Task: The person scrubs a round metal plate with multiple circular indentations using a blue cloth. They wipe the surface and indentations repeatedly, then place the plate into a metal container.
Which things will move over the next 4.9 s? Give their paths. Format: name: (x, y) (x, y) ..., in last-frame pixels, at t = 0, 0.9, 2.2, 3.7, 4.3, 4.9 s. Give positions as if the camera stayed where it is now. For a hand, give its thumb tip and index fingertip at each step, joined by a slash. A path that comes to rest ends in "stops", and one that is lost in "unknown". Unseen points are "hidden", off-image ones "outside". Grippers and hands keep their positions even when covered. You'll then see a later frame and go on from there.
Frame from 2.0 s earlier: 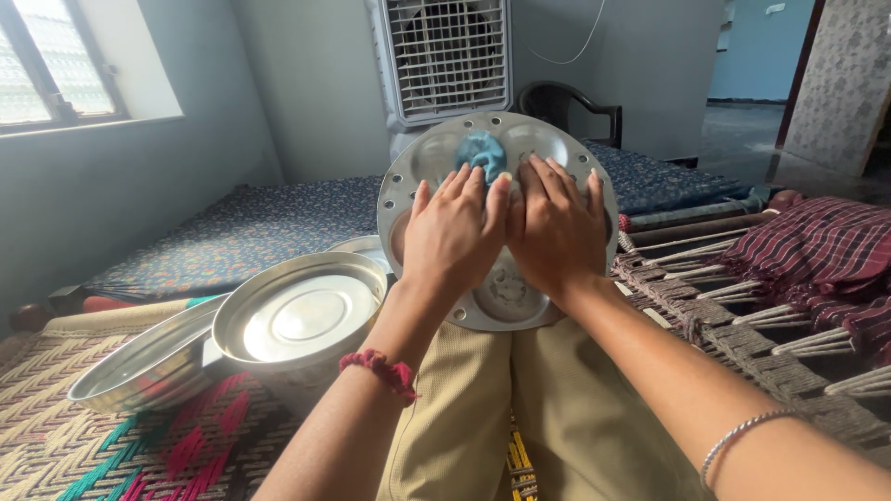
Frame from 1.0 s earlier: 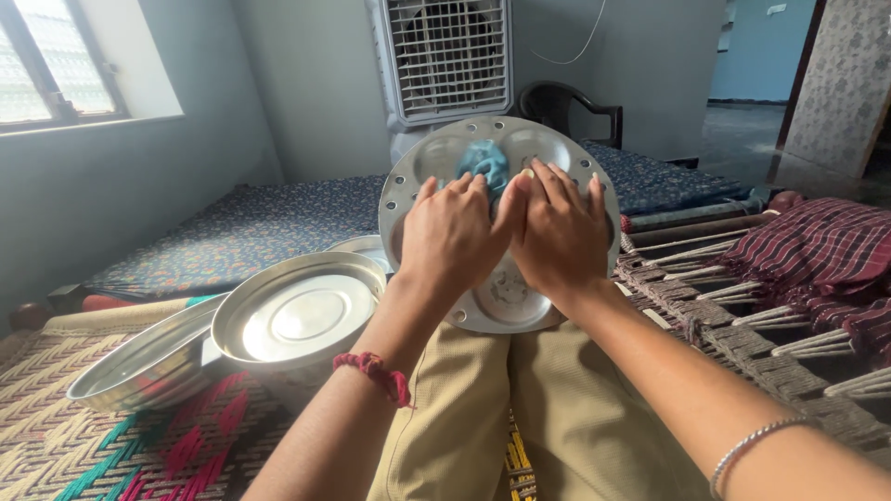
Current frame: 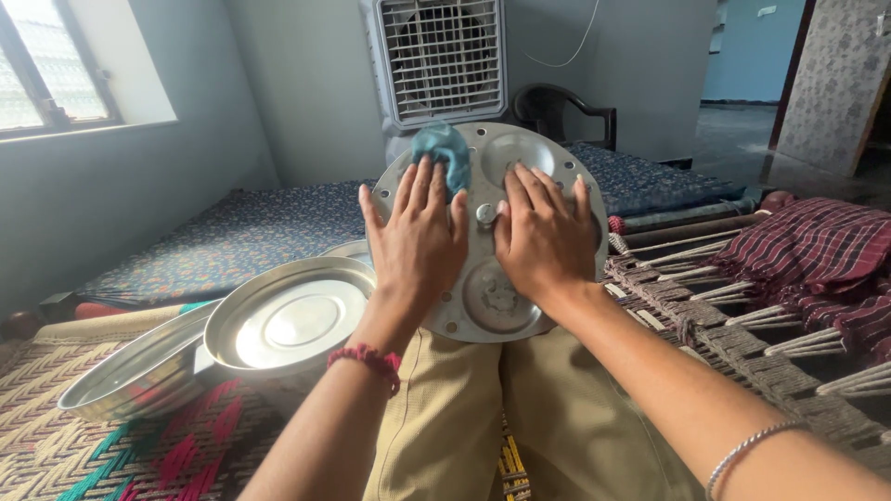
round metal plate with indentations: (489, 230) (488, 231) (474, 252) stops
blue cloth: (441, 154) (485, 156) (518, 162) (504, 175) (513, 167) (504, 181)
left hand: (459, 197)/(434, 162) (496, 196)/(489, 159) (475, 210)/(445, 164) (480, 214)/(459, 179) stops
right hand: (504, 207)/(512, 174) (500, 200)/(518, 150) (491, 203)/(497, 168) (498, 213)/(488, 189) (493, 226)/(490, 174) (487, 229)/(481, 198)

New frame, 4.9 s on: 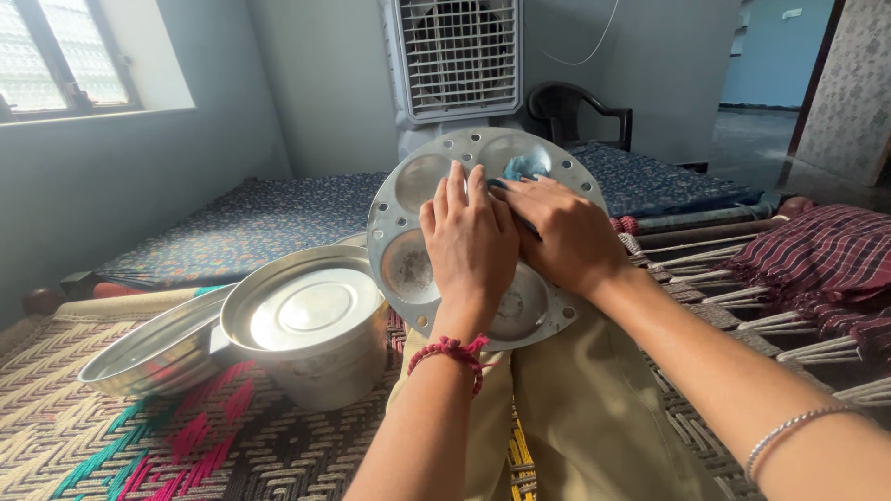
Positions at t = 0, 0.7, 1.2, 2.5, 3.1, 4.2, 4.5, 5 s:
blue cloth: (523, 171) (514, 177) (514, 176) (528, 166) (528, 149) (547, 169) (546, 166) (558, 155)
left hand: (495, 199)/(474, 167) (485, 184)/(467, 157) (489, 189)/(467, 157) (494, 196)/(471, 167) (507, 199)/(507, 139) (515, 192)/(479, 153) (509, 196)/(494, 163) (512, 207)/(489, 161)
right hand: (504, 219)/(499, 188) (512, 231)/(499, 208) (505, 232)/(489, 192) (509, 218)/(500, 178) (517, 203)/(500, 175) (533, 207)/(531, 180) (528, 203)/(529, 176) (520, 199)/(546, 157)

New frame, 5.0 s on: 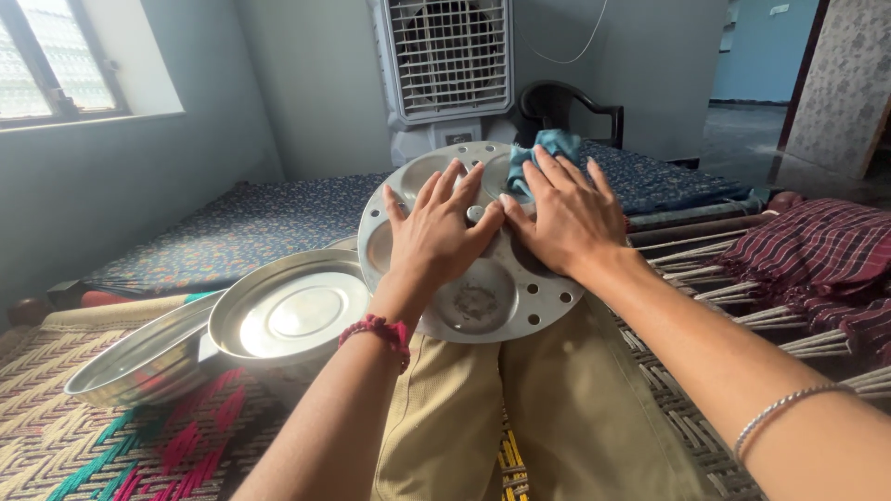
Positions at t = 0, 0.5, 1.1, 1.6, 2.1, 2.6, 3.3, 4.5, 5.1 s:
blue cloth: (543, 156) (525, 168) (534, 169) (516, 173) (527, 168) (511, 176) (513, 169) (491, 166) (434, 166)
left hand: (498, 209)/(475, 163) (503, 214)/(479, 169) (504, 214)/(477, 169) (506, 208)/(478, 168) (489, 195)/(477, 173) (503, 209)/(481, 164) (497, 210)/(476, 155) (512, 214)/(506, 181) (491, 198)/(426, 170)
right hand: (506, 201)/(531, 159) (512, 203)/(512, 179) (520, 197)/(522, 180) (508, 212)/(505, 183) (507, 205)/(514, 179) (509, 220)/(498, 196) (505, 214)/(503, 176) (525, 189)/(526, 150) (509, 194)/(510, 180)

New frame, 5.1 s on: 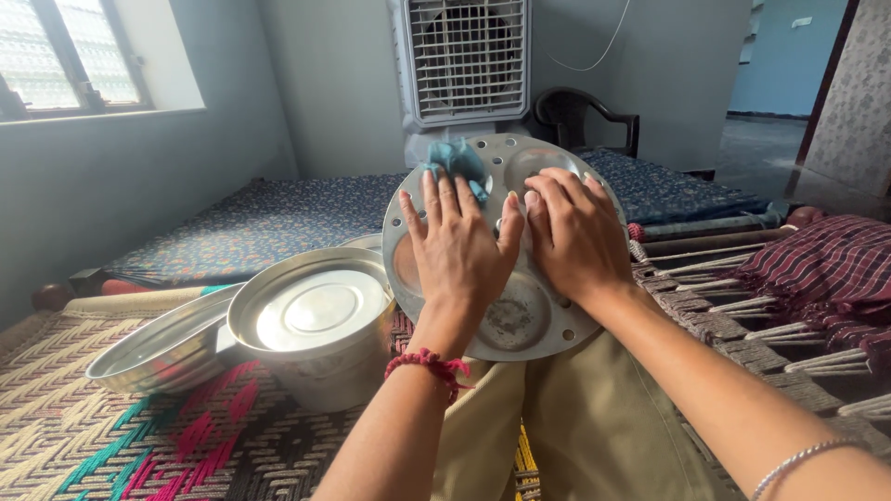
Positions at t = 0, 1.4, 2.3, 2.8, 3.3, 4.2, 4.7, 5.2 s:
round metal plate with indentations: (504, 246) (509, 245) (523, 231) (539, 229) (534, 233) (536, 231) (548, 226) (552, 221)
blue cloth: (457, 167) (488, 159) (494, 160) (486, 190) (493, 163) (471, 180) (503, 164) (520, 175)
left hand: (512, 200)/(448, 170) (501, 199)/(489, 172) (489, 207)/(488, 169) (499, 209)/(486, 207) (503, 204)/(493, 163) (505, 214)/(468, 178) (512, 231)/(516, 181) (540, 193)/(555, 170)
right hand: (531, 197)/(532, 183) (518, 221)/(509, 186) (517, 220)/(518, 189) (527, 213)/(520, 183) (526, 218)/(527, 179) (512, 207)/(529, 178) (518, 217)/(508, 176) (524, 215)/(553, 147)

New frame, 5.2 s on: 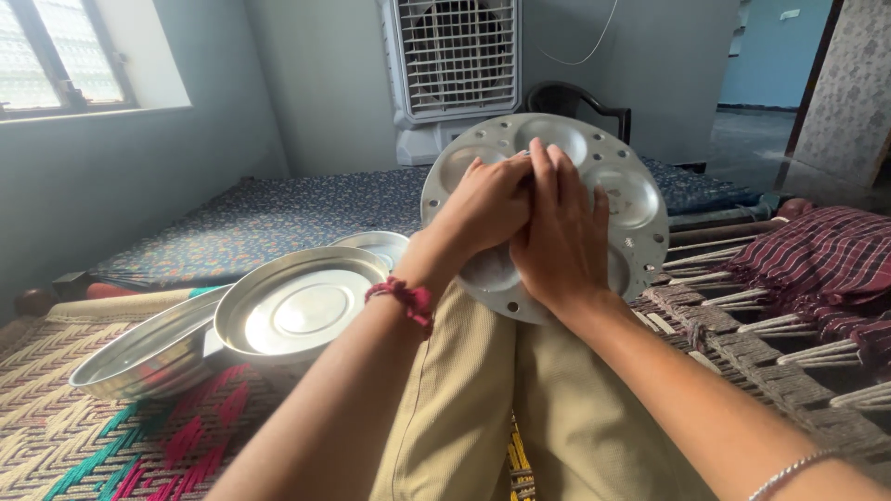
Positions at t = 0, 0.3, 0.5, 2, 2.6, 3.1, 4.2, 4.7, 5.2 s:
round metal plate with indentations: (543, 217) (545, 221) (542, 222) (508, 241) (502, 234) (497, 234) (503, 234) stops
blue cloth: (510, 172) (521, 179) (521, 177) (500, 165) (518, 169) (514, 179) (532, 169) (524, 175) (549, 159)
left hand: (531, 189)/(545, 166) (521, 199)/(519, 109) (521, 189)/(511, 87) (502, 210)/(475, 178) (512, 204)/(469, 181) (503, 217)/(477, 181) (505, 208)/(482, 184) (510, 209)/(483, 176) (510, 210)/(484, 177)
right hand: (514, 212)/(541, 143) (513, 215)/(533, 153) (513, 214)/(520, 167) (502, 178)/(499, 182) (520, 193)/(519, 167) (517, 191)/(515, 181) (529, 193)/(532, 170) (526, 196)/(536, 185) (551, 186)/(556, 155)

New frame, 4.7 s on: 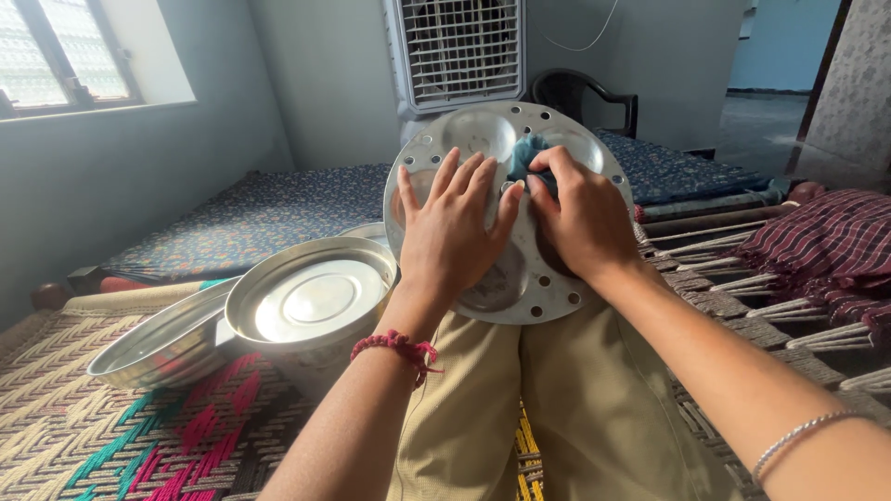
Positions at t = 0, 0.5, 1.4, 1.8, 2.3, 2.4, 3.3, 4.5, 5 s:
blue cloth: (529, 159) (554, 141) (523, 153) (515, 157) (513, 153) (513, 158) (539, 136) (510, 157) (549, 138)
left hand: (514, 193)/(487, 160) (514, 194)/(488, 161) (511, 189)/(485, 163) (504, 178)/(469, 170) (513, 184)/(479, 154) (522, 186)/(486, 145) (513, 195)/(475, 158) (518, 199)/(486, 162) (518, 197)/(485, 163)
right hand: (531, 180)/(541, 169) (556, 170)/(561, 138) (526, 176)/(529, 149) (526, 180)/(528, 180) (542, 184)/(525, 150) (538, 189)/(520, 154) (535, 168)/(549, 130) (524, 194)/(516, 170) (547, 173)/(552, 136)

